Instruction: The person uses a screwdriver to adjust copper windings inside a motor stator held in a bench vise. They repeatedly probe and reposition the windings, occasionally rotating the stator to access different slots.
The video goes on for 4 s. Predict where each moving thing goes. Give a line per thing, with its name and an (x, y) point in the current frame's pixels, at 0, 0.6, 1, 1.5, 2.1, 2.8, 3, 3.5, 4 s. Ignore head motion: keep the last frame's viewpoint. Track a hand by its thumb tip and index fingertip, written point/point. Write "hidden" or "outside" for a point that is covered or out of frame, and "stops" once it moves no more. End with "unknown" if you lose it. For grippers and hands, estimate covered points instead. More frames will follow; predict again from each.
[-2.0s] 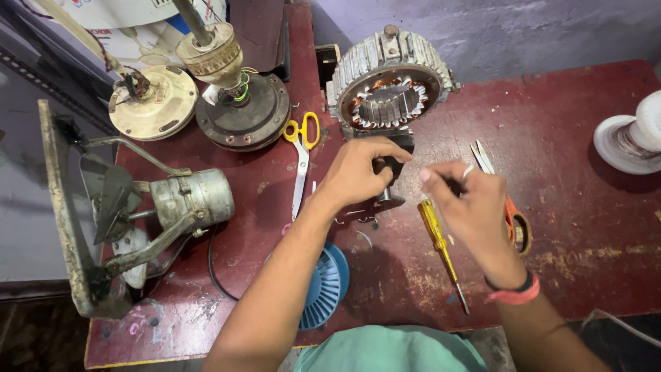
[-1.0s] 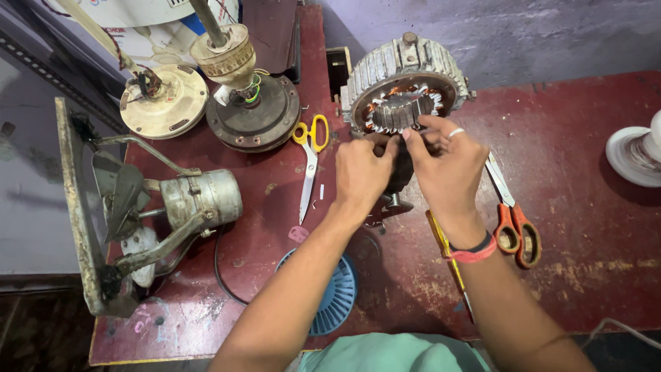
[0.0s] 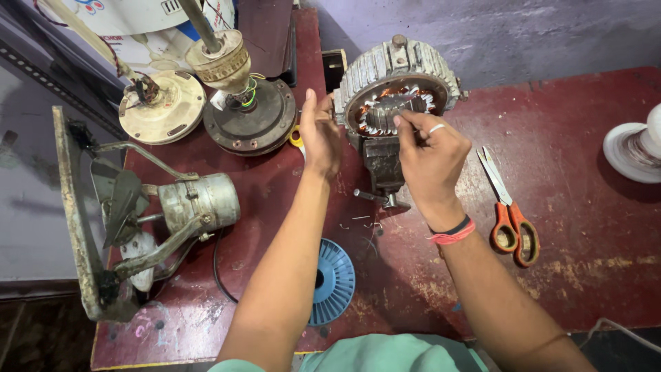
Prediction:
left hand: (309, 91)/(346, 89) (336, 83)/(360, 77) (342, 88)/(362, 82) (336, 80)/(358, 73) (160, 65)/(184, 58) outside/(19, 37) outside/(4, 31) outside/(6, 6) (298, 62)/(326, 59)
right hand: (400, 118)/(405, 113) (391, 135)/(394, 128) (318, 361)/(291, 355) outside (393, 304)/(376, 300) (395, 300)/(380, 297) (400, 296)/(385, 295) (437, 223)/(424, 215) (387, 162)/(390, 162)

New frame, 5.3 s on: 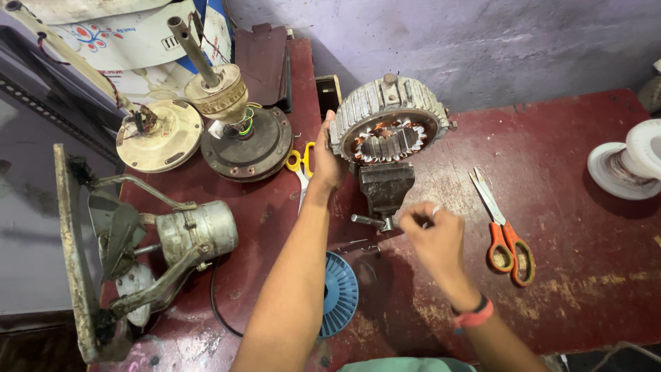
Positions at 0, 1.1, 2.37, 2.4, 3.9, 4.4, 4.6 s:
thin copper wire: (397, 212) (364, 210) (323, 143) (322, 142) (399, 178) (406, 194) (409, 198)
left hand: (326, 116)/(353, 110) (322, 127)/(336, 127) (314, 137)/(321, 150) (313, 137)/(320, 150) (386, 182)/(390, 178) (401, 171)/(405, 165) (402, 182)/(413, 166)
right hand: (409, 215)/(405, 213) (368, 204)/(390, 195) (389, 348)/(364, 336) (399, 357)/(367, 343) (398, 174)/(400, 181) (405, 195)/(410, 195) (412, 203)/(415, 200)

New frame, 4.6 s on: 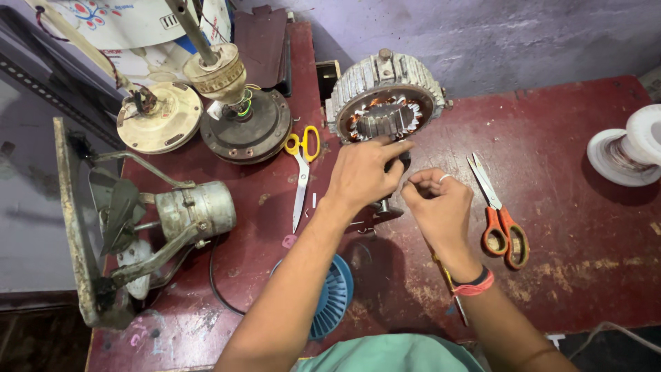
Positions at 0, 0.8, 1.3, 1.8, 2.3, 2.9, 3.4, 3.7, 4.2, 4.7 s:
thin copper wire: (405, 178) (413, 154) (398, 141) (399, 140) (399, 138) (394, 163) (389, 145) (387, 141) (390, 134) (384, 124)
left hand: (398, 161)/(409, 145) (407, 162)/(406, 152) (399, 152)/(392, 147) (397, 148)/(390, 145) (398, 152)/(390, 148) (385, 148)/(382, 150) (383, 148)/(380, 150) (381, 146)/(377, 149) (315, 137)/(323, 141) (331, 81)/(361, 82)
right hand: (408, 183)/(411, 180) (423, 164)/(422, 152) (404, 142)/(404, 129) (406, 138)/(406, 129) (404, 132)/(403, 125) (397, 167)/(403, 160) (394, 144)/(398, 137) (394, 137)/(394, 128) (392, 134)/(395, 128) (385, 128)/(391, 127)

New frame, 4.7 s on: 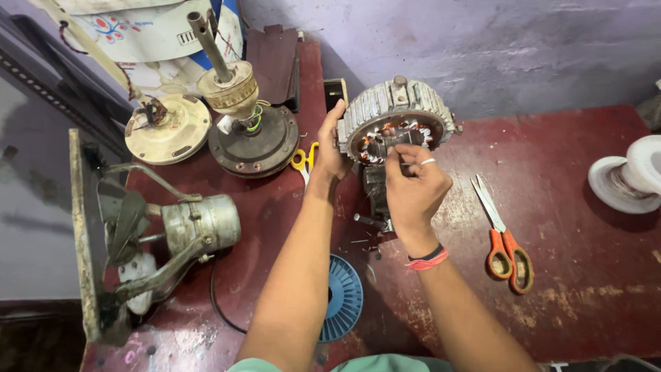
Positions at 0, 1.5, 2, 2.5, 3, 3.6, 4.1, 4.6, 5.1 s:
grey motor stator with copper windings: (397, 123) (400, 124) (399, 125) (400, 126) (401, 147) (400, 164) (392, 166) (387, 144) (391, 131)
thin copper wire: (390, 145) (397, 166) (409, 211) hidden hidden hidden hidden hidden hidden
left hand: (339, 101)/(368, 103) (344, 112)/(362, 109) (344, 110)/(368, 112) (343, 113)/(362, 111) (344, 134)/(363, 121) (328, 146)/(363, 141) (332, 143)/(370, 143) (326, 118)/(363, 120) (297, 104)/(313, 105)
right hand: (392, 148)/(398, 148) (400, 169)/(400, 179) (413, 214)/(415, 222) (442, 214)/(469, 199) (412, 187)/(419, 141) (409, 210)/(420, 168) (402, 203)/(408, 162) (405, 184)/(400, 150) (397, 195)/(416, 192)

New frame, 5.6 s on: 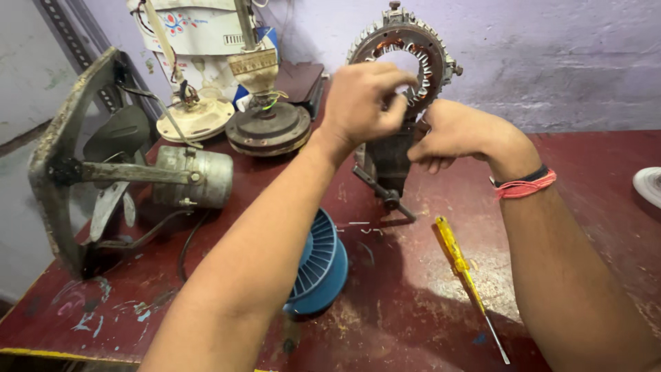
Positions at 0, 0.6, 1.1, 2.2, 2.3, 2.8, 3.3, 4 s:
thin copper wire: hidden (418, 134) (433, 125) (401, 92) stops
left hand: (400, 94)/(413, 83) (409, 138)/(406, 126) (408, 126)/(406, 121) (395, 98)/(330, 85) (401, 100)/(328, 89) (375, 79)/(314, 43) (361, 77)/(351, 43) (398, 103)/(313, 53)
right hand: (415, 154)/(421, 157) (428, 132)/(429, 133) (456, 113)/(450, 114) (407, 90)/(403, 80) stops

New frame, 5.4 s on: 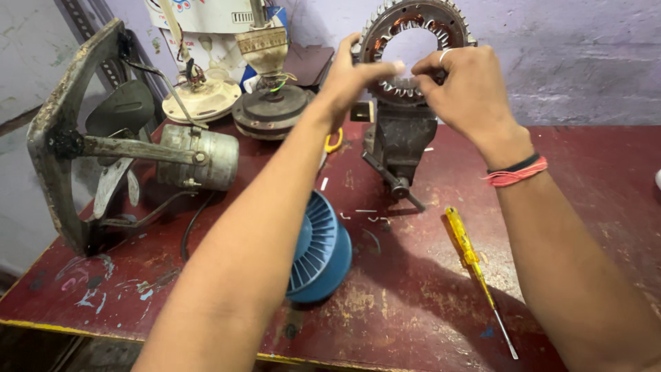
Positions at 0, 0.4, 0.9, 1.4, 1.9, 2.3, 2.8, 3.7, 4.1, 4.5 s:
thin copper wire: (412, 76) (415, 65) (402, 60) (408, 79) (413, 97) (409, 100) (408, 98) (425, 92) (428, 85) (421, 90)
left hand: (398, 67)/(367, 32) (319, 28)/(358, 46) (333, 32)/(386, 47) (348, 30)/(394, 43) (342, 28)/(393, 41) (342, 27)/(395, 37) (342, 29)/(392, 39) (344, 29)/(397, 41) (346, 31)/(396, 46) (346, 31)/(397, 50)
right hand: (418, 76)/(415, 67) (423, 71)/(416, 63) (421, 76)/(403, 57) (425, 67)/(414, 46) (420, 106)/(417, 83) (415, 104)/(415, 91) (415, 104)/(414, 85) (436, 97)/(426, 81) (441, 86)/(434, 77) (441, 89)/(428, 85)

